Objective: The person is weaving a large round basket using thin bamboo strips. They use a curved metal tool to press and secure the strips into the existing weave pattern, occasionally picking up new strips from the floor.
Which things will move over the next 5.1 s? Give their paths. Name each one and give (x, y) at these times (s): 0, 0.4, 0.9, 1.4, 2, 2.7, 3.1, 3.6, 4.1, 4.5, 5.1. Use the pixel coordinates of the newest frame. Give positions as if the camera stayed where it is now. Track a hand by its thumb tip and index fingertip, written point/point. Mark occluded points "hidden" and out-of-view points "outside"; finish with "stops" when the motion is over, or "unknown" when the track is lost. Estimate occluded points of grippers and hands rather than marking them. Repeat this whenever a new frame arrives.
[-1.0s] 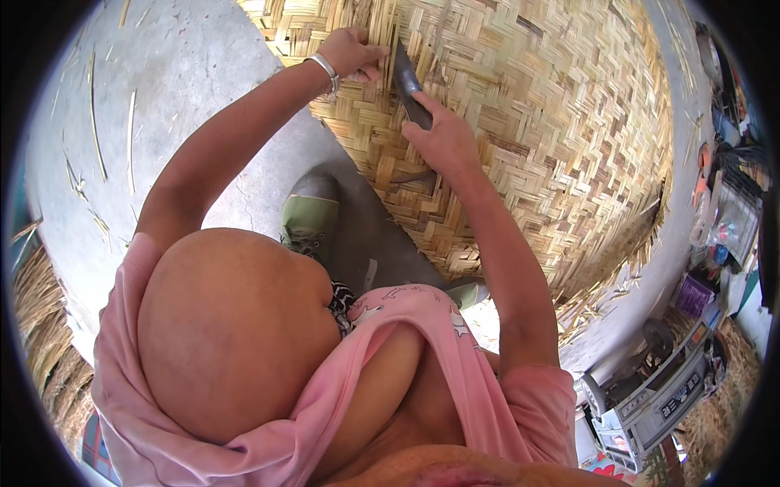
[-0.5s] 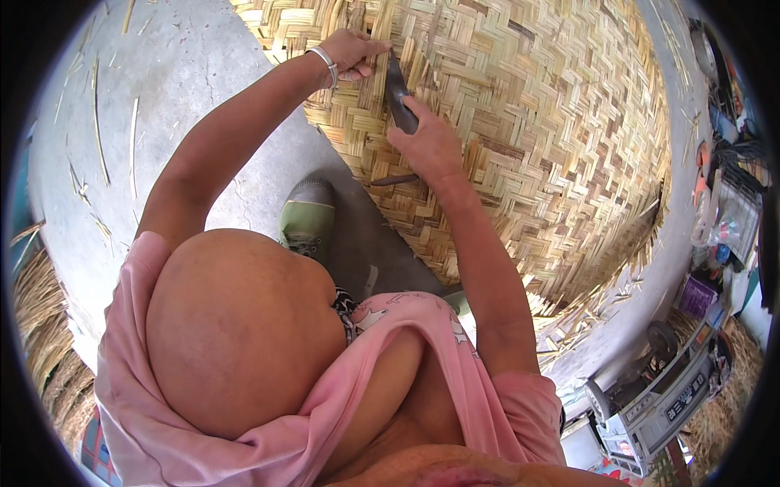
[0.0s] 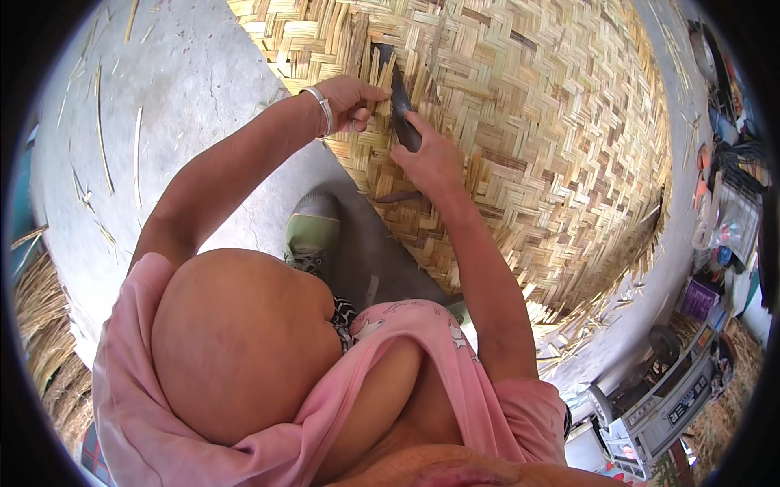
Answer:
curved metal weaving tool: (406, 129) (405, 128) (405, 130) (401, 128) (405, 119) (455, 190) (475, 185) (464, 189) (428, 165) (429, 154) (414, 137)
left hand: (389, 90)/(380, 97) (384, 93)/(379, 101) (386, 69)/(380, 79) (394, 89)/(358, 89) (385, 87)/(357, 83) (368, 78)/(359, 71) (394, 59)/(394, 54) (408, 88)/(408, 92) (392, 88)/(379, 91) (395, 79)/(391, 87) (397, 87)/(390, 98)
right hand: (396, 149)/(412, 116) (396, 151)/(411, 117) (398, 153)/(409, 119) (396, 153)/(406, 118) (399, 149)/(407, 116) (468, 240)/(466, 196) (475, 239)/(481, 194) (462, 238)/(469, 191) (431, 205)/(431, 173) (434, 185)/(430, 162) (407, 158)/(416, 128)

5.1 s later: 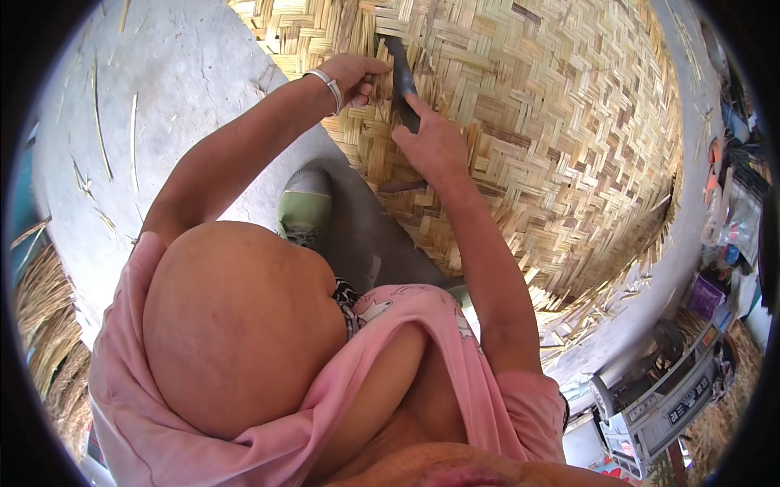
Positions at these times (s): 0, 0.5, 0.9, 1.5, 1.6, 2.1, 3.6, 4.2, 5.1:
curved metal weaving tool: (408, 110) (404, 111) (444, 180) (448, 193) (427, 187) (432, 158) (467, 207) (440, 192) (439, 172)
left hand: (390, 59)/(382, 70) (398, 65)/(366, 69) (392, 65)/(366, 59) (415, 73)/(416, 79) (408, 77)/(405, 84) (398, 77)/(391, 82) (400, 78)/(387, 72) (412, 102)/(404, 111) (421, 99)/(410, 107)
right hand: (401, 131)/(411, 100) (401, 133)/(409, 100) (447, 226)/(452, 185) (453, 245)/(450, 192) (439, 241)/(434, 192) (435, 190)/(434, 164) (478, 254)/(475, 216) (445, 241)/(440, 199) (433, 199)/(442, 168)

